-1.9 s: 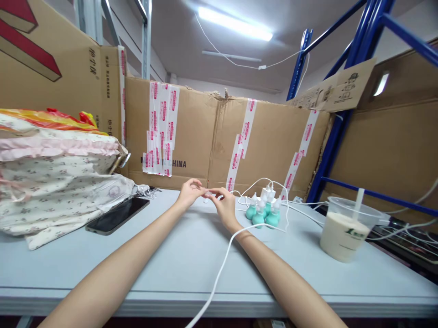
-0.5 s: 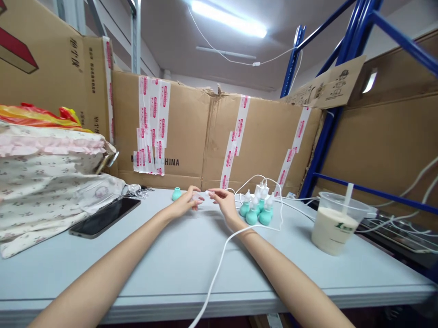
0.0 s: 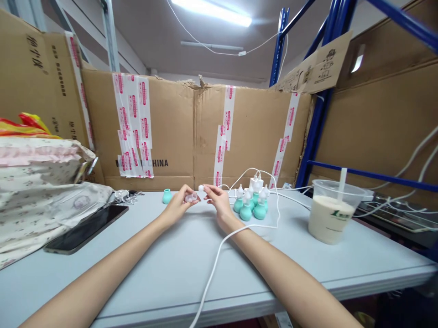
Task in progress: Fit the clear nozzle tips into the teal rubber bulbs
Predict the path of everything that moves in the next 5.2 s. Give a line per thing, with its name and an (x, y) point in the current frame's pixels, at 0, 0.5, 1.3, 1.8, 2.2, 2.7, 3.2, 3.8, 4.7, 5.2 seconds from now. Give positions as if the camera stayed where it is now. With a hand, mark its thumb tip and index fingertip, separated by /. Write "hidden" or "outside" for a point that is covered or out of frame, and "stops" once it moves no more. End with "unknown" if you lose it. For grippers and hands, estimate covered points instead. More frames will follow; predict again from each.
teal rubber bulb: (167, 197) (167, 197) (167, 197) (167, 197) (167, 197) (167, 197) (189, 198) (193, 209) (195, 211) (196, 207)
clear plastic nozzle collar: (191, 197) (192, 195) (197, 199) (198, 200) (199, 201) (203, 199) (205, 199) (202, 206) (201, 210) (201, 206)
small whitish nozzle tip: (201, 189) (199, 192) (201, 199) hidden hidden hidden hidden hidden hidden hidden
left hand: (199, 200)/(193, 195) (196, 196)/(190, 193) (198, 203)/(195, 203) (201, 213)/(197, 213) (202, 207)/(202, 197) (171, 192)/(160, 188) (191, 200)/(190, 199) (201, 209)/(199, 211) (202, 216)/(196, 214) (203, 211)/(195, 209)
right hand: (205, 187)/(203, 186) (201, 191)/(200, 191) (199, 199)/(205, 203) (198, 206)/(206, 210) (196, 202)/(196, 200) (201, 196)/(199, 201) (202, 197)/(202, 199) (202, 204)/(202, 206) (201, 210)/(199, 211) (200, 207)/(198, 205)

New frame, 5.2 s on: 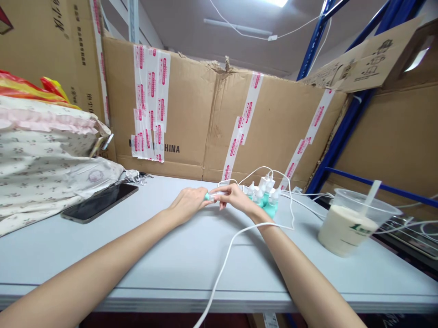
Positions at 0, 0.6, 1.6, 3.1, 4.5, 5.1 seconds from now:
teal rubber bulb: (207, 197) (205, 194) (214, 187) (194, 197) (201, 206) (237, 194)
clear plastic nozzle collar: (211, 197) (211, 193) (219, 177) (200, 185) (209, 195) (237, 182)
small whitish nozzle tip: hidden hidden (224, 169) (204, 177) (216, 192) (239, 175)
left hand: (212, 202)/(204, 199) (213, 199)/(202, 197) (184, 171)/(183, 170) (199, 191)/(200, 195) (212, 199)/(214, 201) (198, 189)/(201, 192)
right hand: (212, 198)/(208, 195) (212, 195)/(221, 190) (210, 189)/(211, 184) (215, 189)/(214, 172) (213, 195)/(211, 191) (236, 177)/(240, 179)

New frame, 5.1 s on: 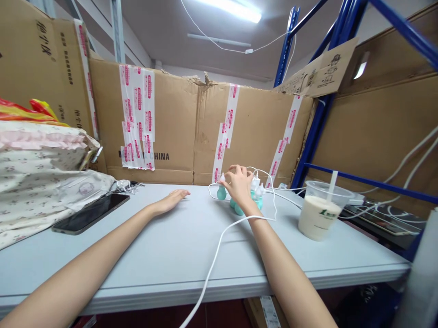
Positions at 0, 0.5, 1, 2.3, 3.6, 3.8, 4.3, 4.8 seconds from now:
teal rubber bulb: (221, 193) (224, 197) (224, 200) (225, 201) (185, 193) (182, 188) (167, 186) (170, 190)
clear plastic nozzle collar: (222, 183) (226, 187) (227, 190) hidden (192, 188) (188, 183) (173, 181) (177, 187)
small whitish nozzle tip: (223, 177) (227, 181) (228, 184) hidden (197, 185) (192, 180) hidden hidden
left hand: (187, 192)/(191, 195) (188, 195)/(190, 200) (188, 195)/(190, 202) (189, 206)/(179, 210) (192, 193)/(189, 194) (186, 187)/(183, 189) (173, 187)/(169, 188) (176, 191)/(173, 190)
right hand: (220, 178)/(225, 180) (224, 182)/(229, 183) (223, 184)/(231, 186) (222, 179)/(220, 178) (201, 182)/(199, 183) (194, 175)/(194, 178) (200, 188)/(198, 190) (197, 190)/(196, 186)

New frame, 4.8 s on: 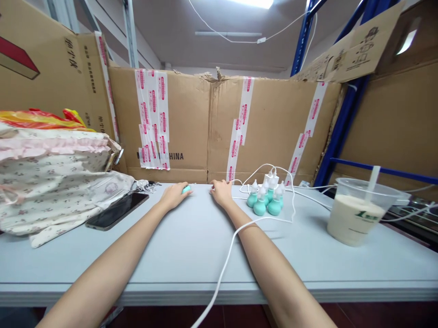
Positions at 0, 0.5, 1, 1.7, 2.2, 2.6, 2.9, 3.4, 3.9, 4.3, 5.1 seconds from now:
teal rubber bulb: (186, 190) (187, 191) (190, 194) (189, 194) (190, 190) (184, 187) (180, 186) (182, 187) (190, 186) (191, 181) (177, 179)
small whitish nozzle tip: hidden hidden hidden hidden (201, 187) (216, 174) hidden hidden hidden hidden hidden
left hand: (192, 191)/(189, 189) (194, 193)/(191, 189) (196, 196)/(193, 194) (196, 197)/(193, 194) (195, 194)/(194, 189) (190, 190)/(187, 186) (187, 187)/(183, 184) (189, 188)/(186, 186) (195, 188)/(194, 185) (196, 183)/(194, 182) (183, 177)/(180, 180)
right hand: (212, 190)/(211, 185) (201, 187)/(198, 185) (197, 193)/(199, 191) (198, 193)/(199, 194) (199, 186)/(197, 187) (216, 173)/(214, 174) (204, 188)/(204, 191) (204, 188)/(201, 188) (194, 182)/(195, 182) (194, 178)/(193, 177) (197, 188)/(194, 180)

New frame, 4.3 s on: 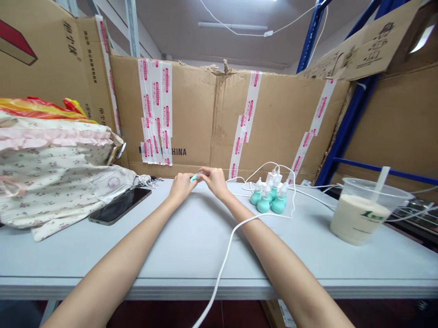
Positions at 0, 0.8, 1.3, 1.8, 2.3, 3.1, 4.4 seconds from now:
teal rubber bulb: (193, 178) (178, 174) (179, 183) (188, 184) stops
clear plastic nozzle collar: (199, 176) (195, 181) (193, 184) (196, 184) stops
left hand: (198, 179)/(196, 179) (185, 173)/(182, 176) (186, 178)/(184, 180) (191, 189)/(190, 181) (190, 190)/(188, 179) (187, 190)/(185, 180) (186, 191)/(186, 184)
right hand: (197, 174)/(196, 174) (199, 185)/(196, 176) (197, 189)/(193, 183) (197, 187)/(195, 179) (196, 186)/(196, 180) (197, 187)/(196, 178) (198, 183)/(199, 180)

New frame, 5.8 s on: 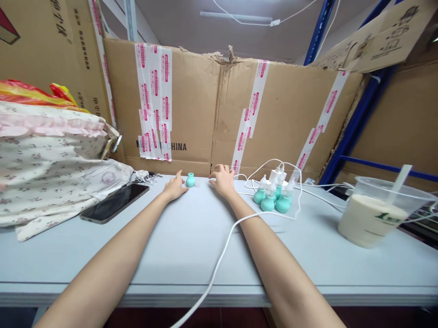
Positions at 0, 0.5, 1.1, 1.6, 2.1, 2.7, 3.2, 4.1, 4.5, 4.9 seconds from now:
teal rubber bulb with nozzle: (267, 203) (267, 203) (267, 203) (267, 203) (267, 203) (266, 204) (216, 185) (204, 183) (202, 184) (202, 187)
left hand: (188, 188)/(182, 171) (189, 188)/(184, 172) (188, 188)/(184, 174) (188, 188)/(184, 176) (188, 188)/(185, 176) (184, 177)/(181, 160) (223, 188)/(221, 176) (222, 184)/(218, 181) (215, 185)/(210, 194) (217, 189)/(208, 197)
right hand: (209, 180)/(209, 179) (205, 185)/(205, 186) (211, 186)/(213, 182) (212, 186)/(212, 180) (210, 185)/(211, 177) (261, 183)/(260, 177) (232, 175)/(227, 174) (219, 179)/(220, 176) (216, 183)/(214, 182) (215, 185)/(214, 186)

